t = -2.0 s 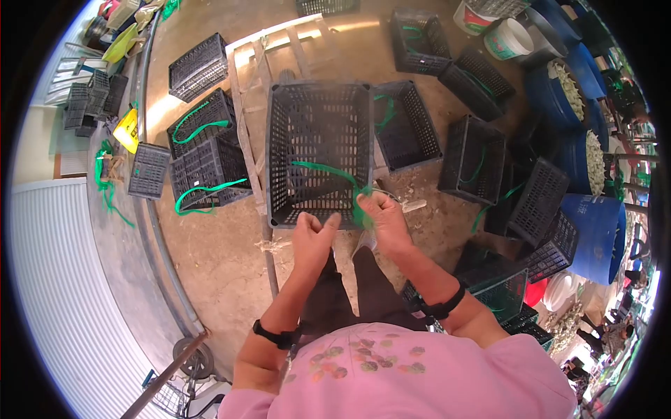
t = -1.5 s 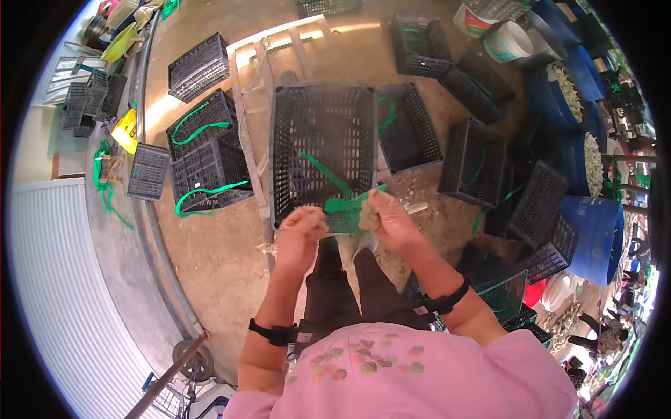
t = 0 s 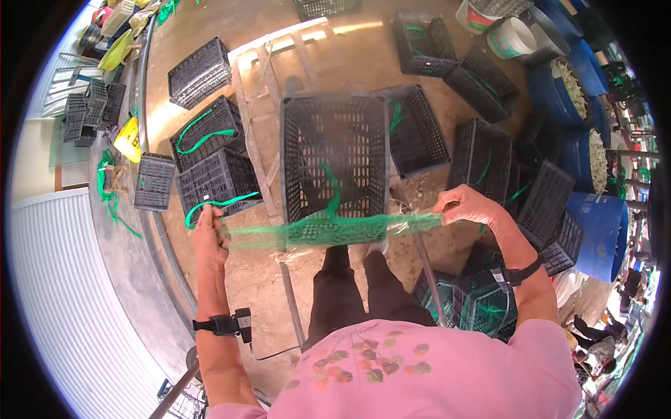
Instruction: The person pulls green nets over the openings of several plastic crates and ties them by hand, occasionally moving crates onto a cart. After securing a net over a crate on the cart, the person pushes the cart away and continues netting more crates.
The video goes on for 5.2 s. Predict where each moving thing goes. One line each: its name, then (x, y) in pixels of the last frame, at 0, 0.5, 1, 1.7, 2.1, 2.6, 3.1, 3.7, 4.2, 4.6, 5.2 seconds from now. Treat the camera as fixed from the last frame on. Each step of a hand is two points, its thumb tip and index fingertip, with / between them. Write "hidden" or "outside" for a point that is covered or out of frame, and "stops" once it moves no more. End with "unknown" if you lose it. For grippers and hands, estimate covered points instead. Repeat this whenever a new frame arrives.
green mesh net: (330, 224) (335, 203) (349, 197) (338, 191) (340, 207) (330, 215) (339, 215) (326, 225) (320, 201) (289, 204) (292, 187)
left hand: (210, 206)/(216, 214) (243, 189)/(252, 207) (283, 214)/(285, 220) (327, 193)/(312, 212) (314, 196)/(303, 216) (307, 200)/(302, 222) (307, 218)/(300, 229) (283, 239)/(281, 227) (261, 217)/(261, 221) (259, 202)/(258, 209) (250, 198)/(262, 208)
right hand: (443, 220)/(436, 215) (423, 180)/(415, 174) (425, 165)/(418, 170) (320, 261)/(349, 199) (361, 240)/(370, 210) (335, 264)/(376, 194) (382, 195)/(379, 194) (389, 199)/(389, 200) (396, 190)/(396, 187) (403, 179)/(393, 182) (411, 187)/(393, 186)

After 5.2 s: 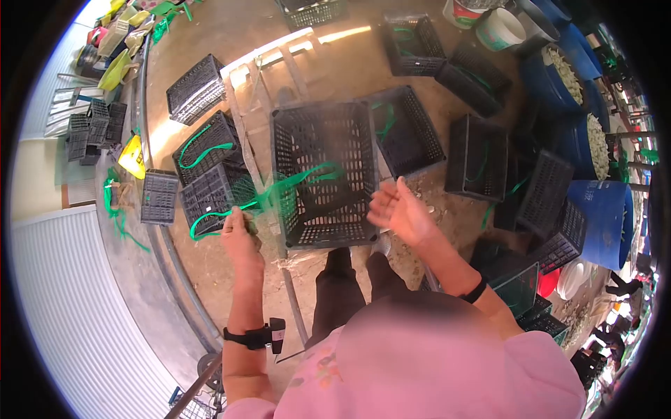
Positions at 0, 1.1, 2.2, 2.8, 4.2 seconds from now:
green mesh net: (278, 195) (316, 198) (318, 152) (327, 182) (318, 186)
left hand: (240, 207)/(252, 216) (222, 206)/(227, 218) (263, 192)/(264, 196) (287, 250)/(281, 247) (266, 250)/(263, 242)
right hand: (391, 187)/(376, 187) (422, 145)/(419, 155) (406, 173)/(399, 178) (396, 235)/(389, 248) (386, 220)/(375, 222)

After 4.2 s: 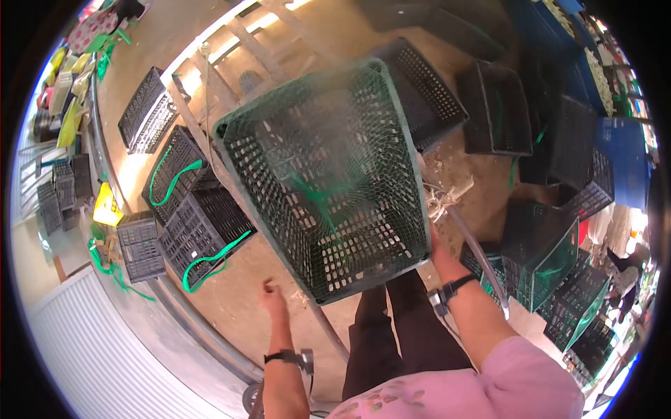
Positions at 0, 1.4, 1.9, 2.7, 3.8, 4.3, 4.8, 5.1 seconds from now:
black plastic crate: (327, 180) (568, 275) (575, 279) stops
green mesh net: (323, 186) (580, 271) (589, 283) stops
black plastic crate with white sticker: (204, 239) (204, 239) (204, 239) (204, 239) (161, 264) (164, 196) (332, 199) (340, 210)
green mesh net: (208, 259) (208, 259) (208, 259) (208, 259) (176, 271) (193, 227) (155, 300) (109, 223)
left hand: (280, 286)/(273, 276) (358, 352)/(352, 350) (373, 395)/(367, 390) outside (161, 325)/(135, 311) (156, 346)/(154, 314) (99, 284)/(121, 315) unknown
right hand: (422, 211)/(408, 215) (572, 310)/(577, 304) (583, 305)/(590, 293) outside (136, 295)/(138, 295) (89, 337)/(89, 338) (239, 251)/(255, 239) unknown

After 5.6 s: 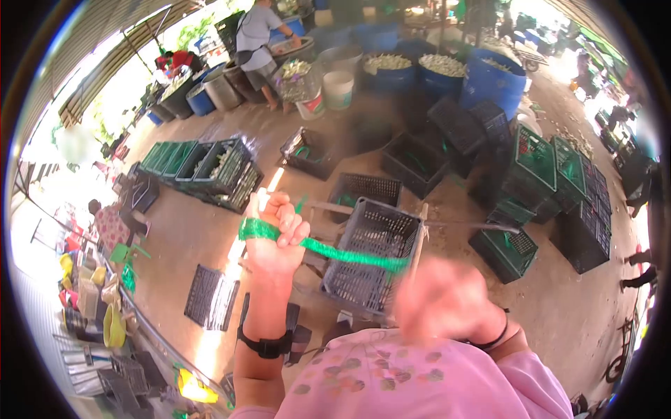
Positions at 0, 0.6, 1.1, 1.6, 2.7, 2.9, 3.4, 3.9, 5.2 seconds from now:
green mesh net: (320, 249) (356, 256) (380, 258) (382, 242) (381, 248) (387, 249) (402, 264) (402, 244) (393, 254)
left hand: (253, 196)/(282, 199) (329, 256)/(331, 255) (375, 269)/(376, 271) (381, 256)/(376, 257) (403, 251)/(397, 245) (415, 244)/(409, 245) (452, 268)/(443, 265) (418, 219)/(409, 217) (343, 223)/(346, 227)
right hand: (409, 352)/(380, 308) (412, 252)/(410, 259) (398, 270)/(400, 275) (396, 254)/(389, 250) (407, 284)/(415, 288) (421, 281)/(427, 279) (452, 277)/(453, 268) (462, 245)/(456, 246) (468, 240)/(468, 245)

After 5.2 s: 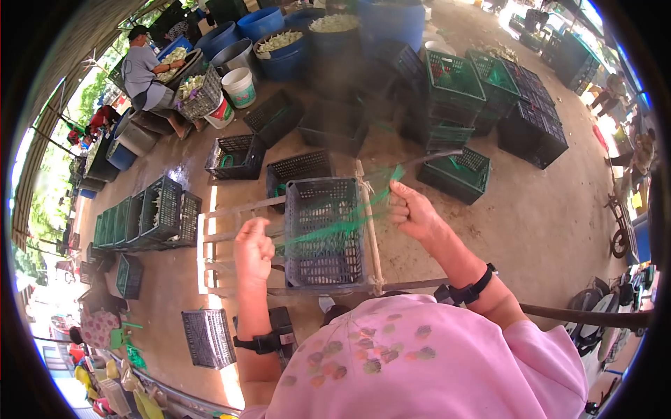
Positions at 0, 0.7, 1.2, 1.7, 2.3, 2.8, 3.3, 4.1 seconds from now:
green mesh net: (333, 226) (342, 242) (327, 238) (301, 238) (306, 200) (314, 225) (309, 211) (317, 229)
left hand: (259, 222)/(265, 224) (318, 253)/(314, 243) (242, 264)/(243, 261) (203, 262)/(208, 264) (254, 186)/(257, 183) (261, 233)/(266, 232) (266, 229)/(272, 232) (292, 286)/(284, 285)
right hand: (395, 185)/(398, 190) (350, 220)/(350, 219) (435, 177)/(434, 184) (414, 167)/(416, 175) (388, 168)/(387, 173) (389, 240)/(386, 247) (374, 169)/(374, 173) (374, 233)/(371, 239)

